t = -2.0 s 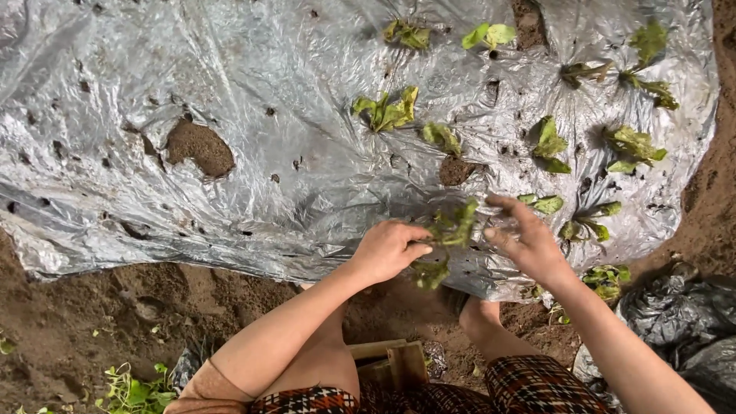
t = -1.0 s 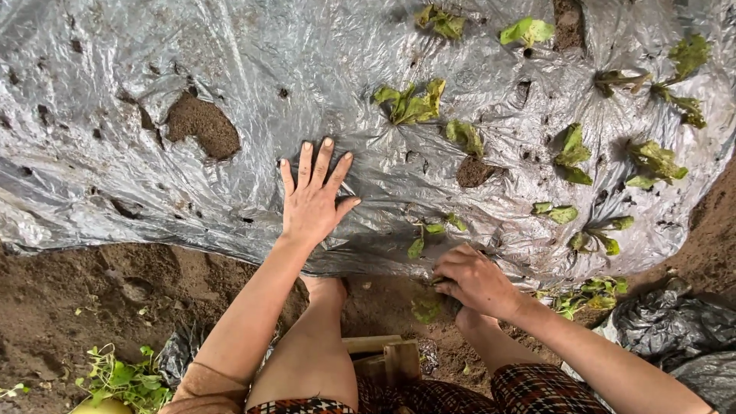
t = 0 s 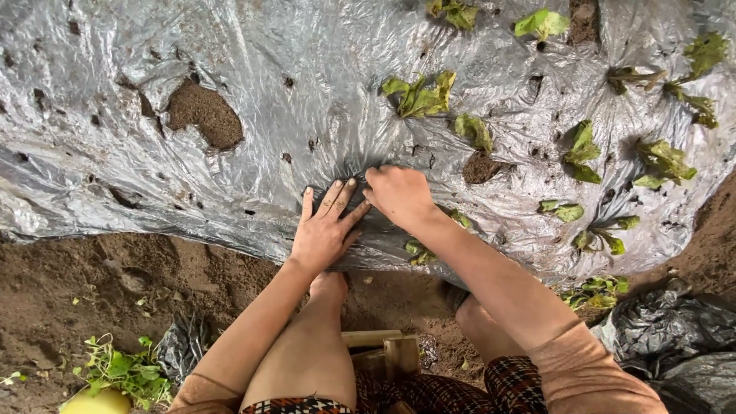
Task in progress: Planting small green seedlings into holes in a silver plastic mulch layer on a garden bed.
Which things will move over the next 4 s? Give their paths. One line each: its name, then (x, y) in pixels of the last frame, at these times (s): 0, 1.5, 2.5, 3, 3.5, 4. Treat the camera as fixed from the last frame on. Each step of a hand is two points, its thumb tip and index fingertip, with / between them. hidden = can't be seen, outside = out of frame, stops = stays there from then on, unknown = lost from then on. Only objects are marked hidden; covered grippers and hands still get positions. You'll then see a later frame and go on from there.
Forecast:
broad-leaved green seedling: hidden (437, 248) (424, 251) (414, 254) (395, 244) (375, 222)
left hand: (359, 232)/(371, 201) (362, 225)/(370, 198) (368, 222)/(367, 198) (400, 261)/(404, 250) (369, 220)/(371, 198) (351, 218)/(356, 206)
right hand: (372, 195)/(378, 190) (450, 231)/(452, 216) (441, 258)/(443, 259) (422, 265)/(421, 257) (415, 231)/(411, 222) (382, 198)/(384, 192)

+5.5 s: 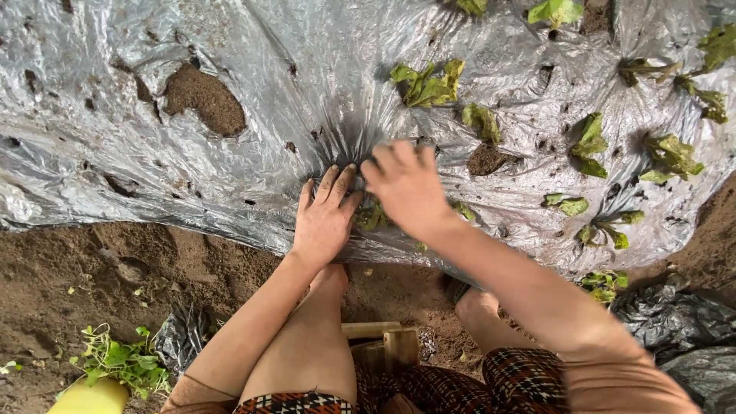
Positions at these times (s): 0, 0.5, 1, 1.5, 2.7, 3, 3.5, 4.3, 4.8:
seedling with long yellowish leaves: hidden hidden hidden (568, 301) (581, 312) (585, 312) (591, 241) (404, 155) (417, 166)
left hand: (350, 210)/(359, 195) (354, 208)/(357, 196) (357, 202)/(360, 192) (350, 210)/(359, 193) (348, 214)/(357, 196) (350, 214)/(359, 196) (499, 254)/(504, 231) (378, 187)/(386, 187) (381, 193)/(389, 191)
right hand: (371, 181)/(380, 174) (426, 239)/(427, 242) (630, 331)/(630, 326) (553, 314)/(557, 313) (584, 333)/(593, 324) (590, 339)/(602, 333) (550, 282)/(564, 263) (387, 197)/(395, 176) (403, 196)/(398, 194)

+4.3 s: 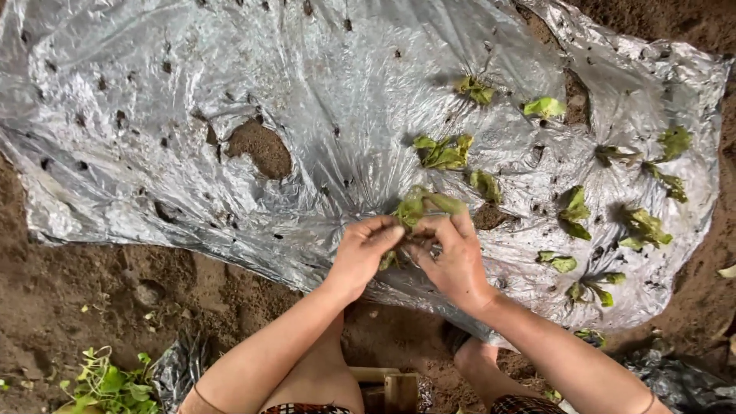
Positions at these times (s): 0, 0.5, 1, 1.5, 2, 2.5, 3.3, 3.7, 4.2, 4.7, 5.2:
seedling with long yellowish leaves: (425, 206) (436, 215) (397, 211) (401, 225) (434, 81) (405, 59) (415, 66) (421, 70) stops
left hand: (401, 230)/(407, 231) (403, 235)/(408, 234) (400, 239)/(402, 242) (385, 225)/(386, 219) (373, 135)/(394, 93) (364, 130)/(389, 87) (341, 137)/(370, 107) (328, 163)/(326, 137) (348, 189)/(349, 150) (346, 190)/(349, 159) (346, 187)/(350, 159)
right hand: (408, 239)/(417, 222) (421, 239)/(417, 237) (422, 245)/(406, 228) (412, 228)/(408, 229) (426, 87)/(426, 85) (411, 54)/(415, 54) (410, 63)/(413, 60) (483, 121)/(487, 108) (377, 160)/(371, 151) (355, 150)/(361, 149) (356, 151)/(359, 146)

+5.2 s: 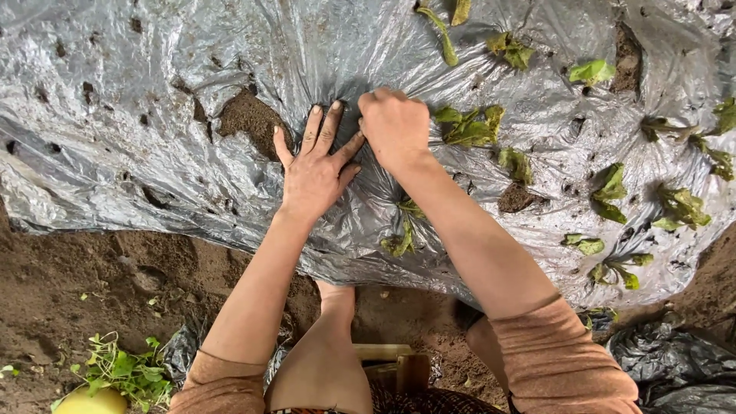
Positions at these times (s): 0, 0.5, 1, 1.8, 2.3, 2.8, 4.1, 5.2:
tiny wilted seedling: hidden hidden hidden (581, 327) (616, 329) (514, 265) (370, 113) (367, 118)
left hand: (357, 166)/(361, 134) (357, 166)/(363, 136) (358, 178)/(350, 146) (359, 179)/(342, 142) (399, 196)/(376, 158) (508, 288)/(496, 288) (348, 187)/(351, 146) (346, 188)/(351, 145)
right hand: (367, 123)/(371, 117) (389, 135)/(400, 123) (665, 323)/(666, 315) (593, 319)/(593, 323) (628, 328)/(624, 325) (522, 281)/(518, 274) (367, 110)/(372, 107) (360, 119)/(365, 117)

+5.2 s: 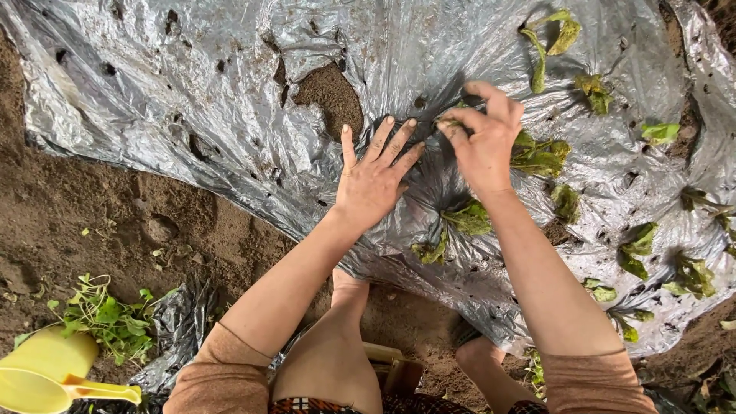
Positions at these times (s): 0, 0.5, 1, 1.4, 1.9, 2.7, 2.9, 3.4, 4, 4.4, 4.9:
tiny wilted seedling: (449, 122) (443, 149) (443, 161) (441, 165) (473, 126) hidden hidden hidden (438, 114) stops
left hand: (402, 185)/(421, 144) (430, 159)/(434, 152) (435, 158)/(434, 160) (433, 163)/(434, 165) (417, 169)/(427, 146) (394, 170)/(407, 136) (362, 179)/(354, 133) (358, 199)/(345, 158) (357, 197)/(345, 157) (371, 192)/(342, 151) (380, 196)/(351, 154)
right hand: (442, 121)/(448, 120) (442, 150)/(444, 148) (447, 158)/(451, 154) (444, 167)/(452, 161) (470, 115)/(479, 126) (444, 130)/(443, 140) (445, 128)/(448, 134) (433, 137)/(436, 141) (407, 211)/(406, 209) (673, 364)/(669, 368) (586, 364)/(595, 353)

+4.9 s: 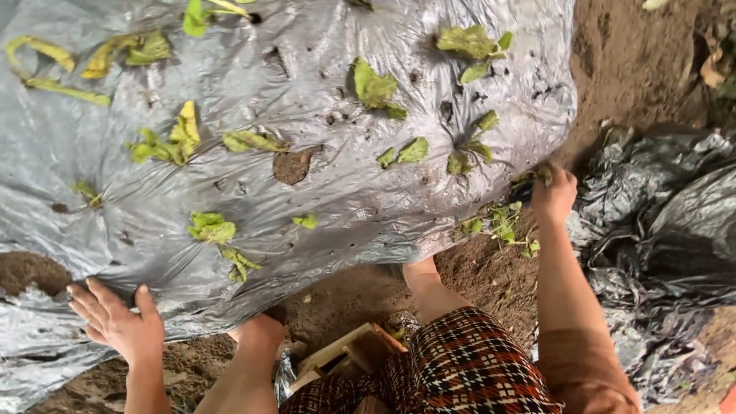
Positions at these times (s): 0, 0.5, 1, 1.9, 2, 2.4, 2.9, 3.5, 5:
small green seedling: (536, 176) (551, 187) (532, 216) (338, 216) (231, 251) (75, 315) (122, 331) (98, 280) (100, 285)
left hand: (140, 284)/(86, 282) (141, 283)/(85, 280) (142, 285)/(86, 281) (196, 280)/(183, 261) (223, 286)/(220, 267) (124, 319)/(117, 302) (135, 319)/(141, 314) (149, 303)/(107, 284) (137, 317)/(99, 293)
right hand: (540, 185)/(541, 167) (572, 194)/(571, 186) (542, 209)/(540, 200) (369, 232)/(358, 226) (283, 269)/(264, 270) (122, 313)/(93, 298) (140, 332)/(128, 318) (126, 266)/(122, 265) (465, 220)/(460, 199)

